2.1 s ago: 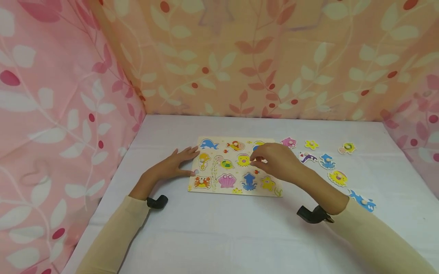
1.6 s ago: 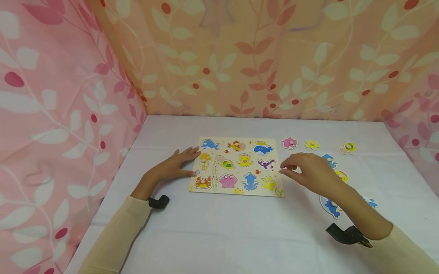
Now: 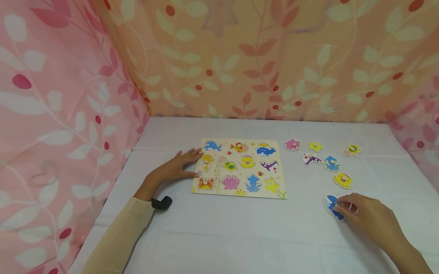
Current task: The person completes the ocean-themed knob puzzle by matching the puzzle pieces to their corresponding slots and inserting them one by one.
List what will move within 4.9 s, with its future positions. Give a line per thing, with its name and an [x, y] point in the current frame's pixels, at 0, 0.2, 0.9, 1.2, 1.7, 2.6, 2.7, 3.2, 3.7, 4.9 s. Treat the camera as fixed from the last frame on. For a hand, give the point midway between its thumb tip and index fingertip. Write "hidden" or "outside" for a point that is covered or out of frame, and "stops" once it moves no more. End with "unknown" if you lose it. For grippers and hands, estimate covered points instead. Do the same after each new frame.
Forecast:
dark blue whale puzzle piece: [333, 207] [333, 207] [334, 207] [334, 207] [330, 199] [290, 177] [286, 173] [275, 159] [269, 151] [264, 151]
right hand: [337, 210] [338, 211] [338, 209] [338, 209] [333, 202] [292, 178] [288, 176] [279, 161] [272, 150] [264, 150]

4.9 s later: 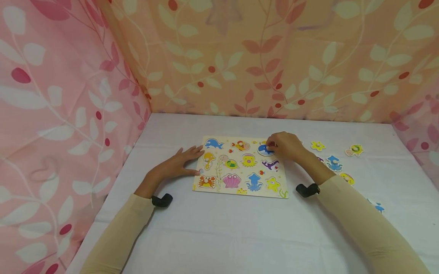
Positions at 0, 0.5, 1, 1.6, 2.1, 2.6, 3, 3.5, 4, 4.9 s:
right hand: [266, 149] [266, 149] [266, 148] [266, 148] [265, 149] [267, 147] [266, 148] [268, 147] [284, 151] [328, 172]

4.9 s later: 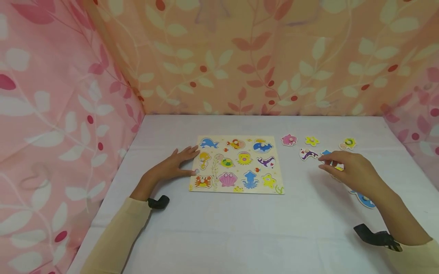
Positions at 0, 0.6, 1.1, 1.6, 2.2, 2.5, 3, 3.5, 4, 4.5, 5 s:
light blue dolphin puzzle piece: [365, 199] [365, 199] [365, 199] [363, 197] [361, 198] [356, 199] [334, 199] [328, 198] [327, 198] [325, 196] [318, 189]
right hand: [321, 167] [354, 177] [363, 192] [365, 199] [365, 200] [357, 201] [335, 200] [330, 199] [328, 199] [329, 197] [323, 191]

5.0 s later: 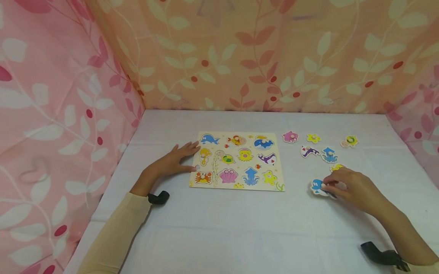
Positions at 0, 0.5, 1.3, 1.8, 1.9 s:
light blue dolphin puzzle piece: [320, 187] [314, 181] [277, 161] [253, 152] [249, 149]
right hand: [324, 189] [316, 183] [280, 163] [254, 153] [249, 151]

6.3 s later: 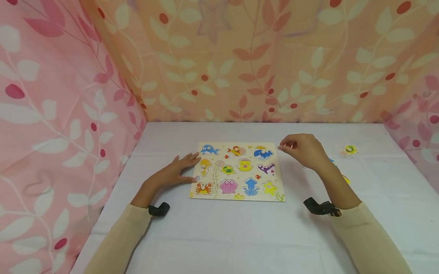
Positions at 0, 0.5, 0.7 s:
right hand: [280, 148] [290, 143] [290, 143]

